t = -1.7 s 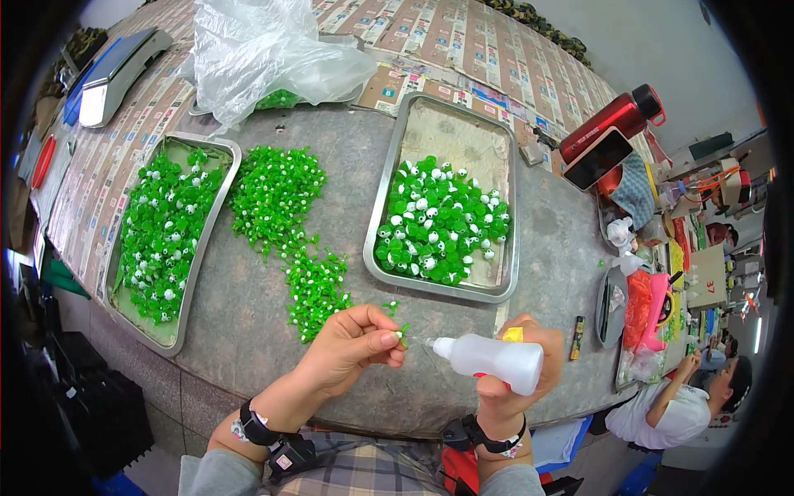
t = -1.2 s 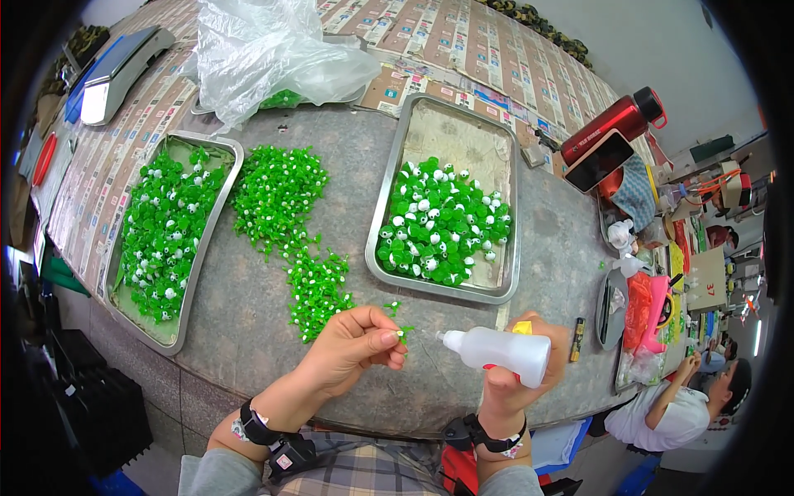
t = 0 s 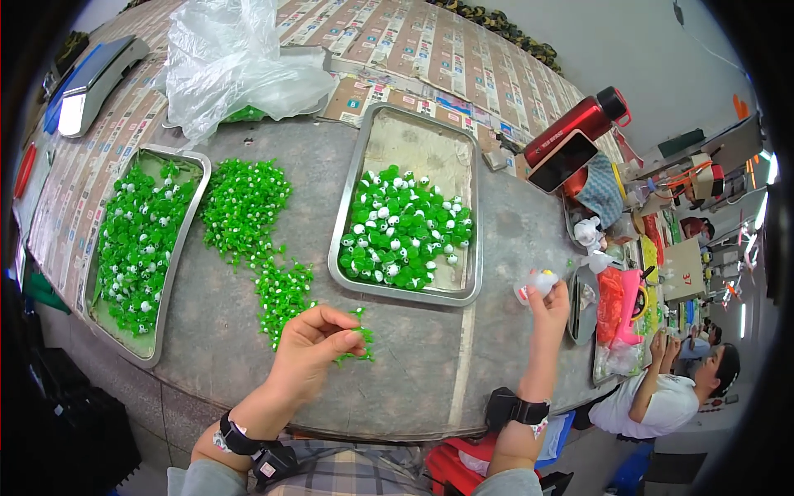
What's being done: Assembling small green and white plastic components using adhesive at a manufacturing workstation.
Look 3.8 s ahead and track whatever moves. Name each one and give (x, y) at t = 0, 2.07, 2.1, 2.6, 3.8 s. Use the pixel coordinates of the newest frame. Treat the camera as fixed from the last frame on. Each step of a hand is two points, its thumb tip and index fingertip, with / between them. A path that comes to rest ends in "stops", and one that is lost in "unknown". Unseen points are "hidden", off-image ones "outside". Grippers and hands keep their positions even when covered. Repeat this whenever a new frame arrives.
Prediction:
left hand: (353, 334)/(352, 326) (369, 348)/(363, 339) (369, 348)/(362, 339) (365, 343)/(359, 336) (352, 331)/(358, 322)
right hand: (532, 289)/(547, 272) (394, 341)/(387, 327) (395, 341)/(386, 326) (388, 335)/(377, 320) (535, 286)/(564, 277)

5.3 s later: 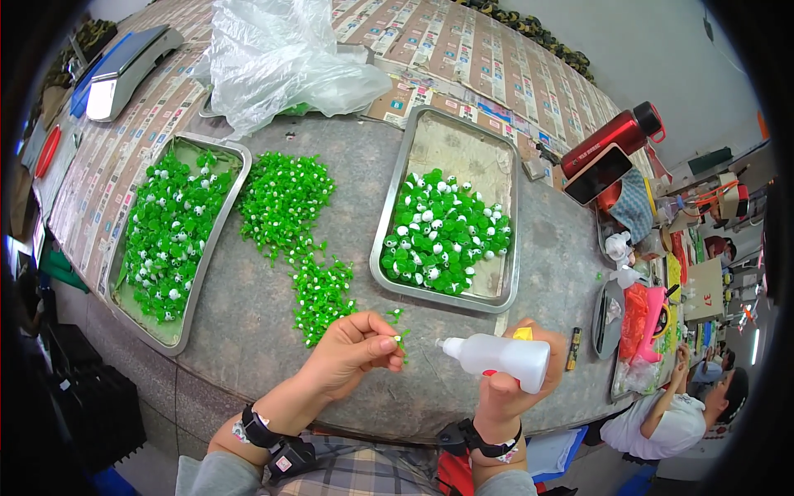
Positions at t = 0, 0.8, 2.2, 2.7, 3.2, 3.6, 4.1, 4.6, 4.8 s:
white plastic glue bottle: (499, 358) (495, 361) (569, 304) stops
small green plastic sprig: (399, 339) (399, 338) (393, 338) (405, 348) (404, 346) (402, 343) (408, 348) (406, 342) (262, 271)
white bead with green leaf: hidden hidden (494, 264) (420, 348) (419, 349) (416, 344) (418, 346) (416, 339) (265, 267)
left hand: (390, 341)/(387, 339) (393, 341)/(387, 334) (389, 342)/(383, 334) (398, 351)/(397, 342) (394, 348)/(394, 340) (396, 345)/(393, 339) (403, 353)/(398, 345) (400, 348)/(396, 342) (251, 282)/(260, 277)
right hand: (474, 391)/(521, 338) (476, 387)/(519, 336) (493, 270)/(502, 260) (422, 358)/(422, 335) (427, 355)/(424, 336) (423, 353)/(423, 335) (425, 349)/(415, 333) (426, 342)/(415, 329) (430, 337)/(428, 329)

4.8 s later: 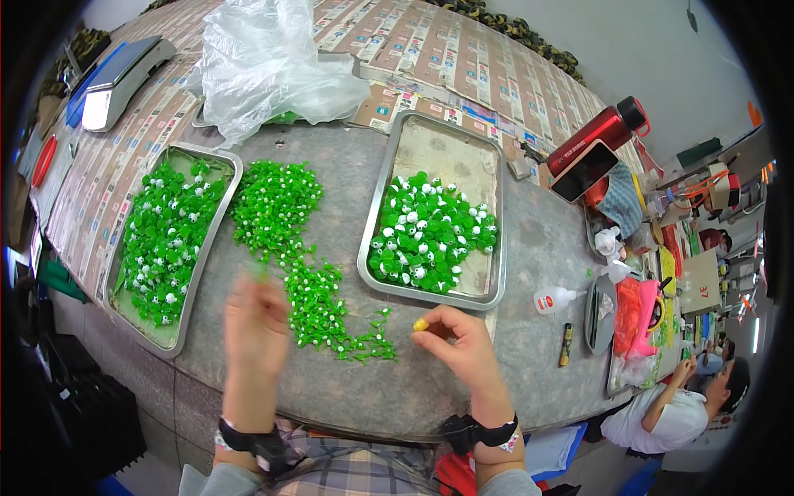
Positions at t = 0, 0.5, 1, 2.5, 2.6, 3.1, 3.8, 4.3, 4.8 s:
white plastic glue bottle: (555, 299) (555, 299) (555, 299) (483, 358) (480, 356) (489, 354) (484, 351) (568, 284) hidden
small green plastic sprig: hidden hidden (396, 349) (393, 341) (392, 340) (394, 340) (391, 338) (384, 334) (381, 331)
left hand: (248, 282)/(256, 277) (342, 302)/(352, 294) (393, 341)/(407, 333) (383, 341)/(383, 337) (382, 340)/(381, 337) (382, 340)/(384, 340) (384, 340)/(379, 333) (377, 336)/(372, 326) (374, 332)/(370, 323)
right hand: (421, 334)/(418, 327) (408, 342)/(418, 334) (410, 346)/(419, 339) (460, 384)/(506, 339) (456, 379)/(503, 340) (480, 378)/(517, 337) (474, 371)/(506, 335) (567, 290)/(575, 279) (524, 237)/(527, 215)

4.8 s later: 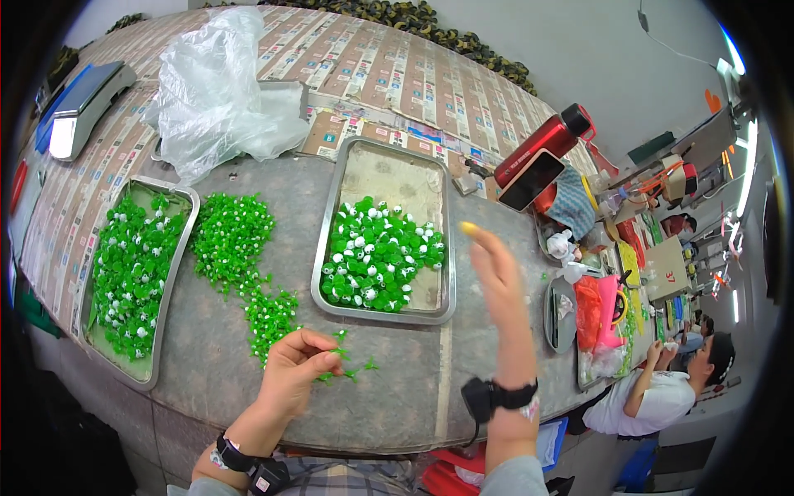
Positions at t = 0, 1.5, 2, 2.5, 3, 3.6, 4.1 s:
small green plastic sprig: (340, 353) (349, 366) (353, 364) (350, 357) (354, 360) (327, 344) hidden
white bead with green leaf: hidden (404, 324) (363, 359) (371, 357) (364, 357) (335, 342) hidden
left hand: (333, 355)/(329, 347) (343, 368)/(341, 360) (347, 368)/(345, 360) (342, 360)/(339, 353) (351, 367)/(344, 358) (322, 348)/(317, 344) (224, 313)/(245, 303)
right hand: (472, 253)/(474, 231) (412, 334)/(411, 316) (373, 366)/(369, 347) (376, 364)/(374, 345) (372, 365)/(368, 350) (370, 348)/(364, 334) (354, 356)/(356, 351)

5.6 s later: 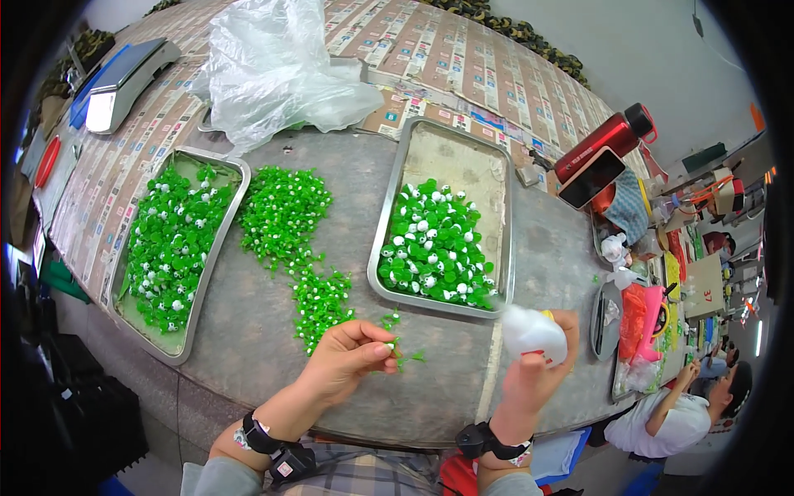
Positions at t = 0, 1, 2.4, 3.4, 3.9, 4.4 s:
white plastic glue bottle: (532, 334) (488, 360) (568, 300) stops
white bead with green leaf: hidden hidden hidden (493, 265) (410, 349) (413, 346)
right hand: (532, 366)/(549, 318) (470, 392)/(512, 347) (562, 303)/(573, 288) (494, 272)/(496, 260) (418, 357)/(417, 336) (421, 355)/(419, 335)

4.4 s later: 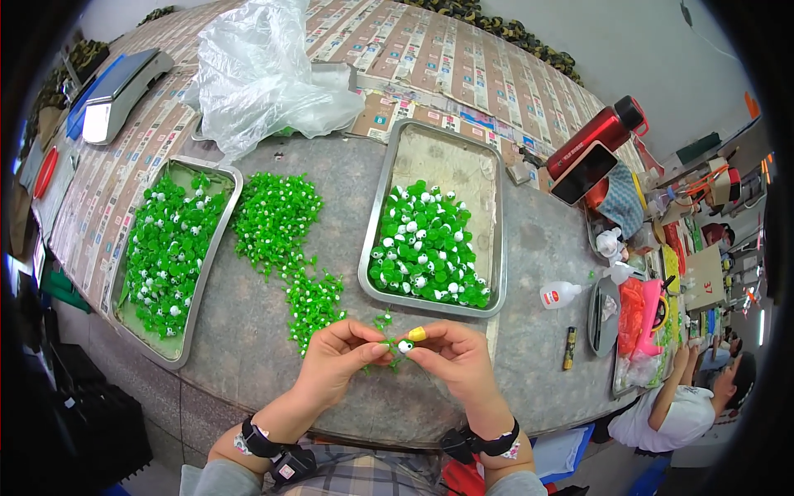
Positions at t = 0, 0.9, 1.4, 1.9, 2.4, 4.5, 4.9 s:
white plastic glue bottle: (560, 294) (560, 294) (560, 294) (560, 294) (560, 294) (476, 357) (481, 362)
small green plastic sprig: hidden hidden hidden hidden (402, 349) (383, 347) (382, 346)
left hand: (379, 346)/(377, 339) (390, 358)/(385, 350) (390, 356)/(383, 347) (211, 285)/(228, 275) (394, 353)/(401, 336) (372, 347)/(371, 346) (376, 349)/(371, 342)
right hand: (414, 355)/(411, 335) (411, 352)/(403, 331) (411, 348)/(402, 332) (389, 324)/(390, 316) (418, 351)/(416, 343) (468, 387)/(497, 340) (476, 383)/(501, 342)

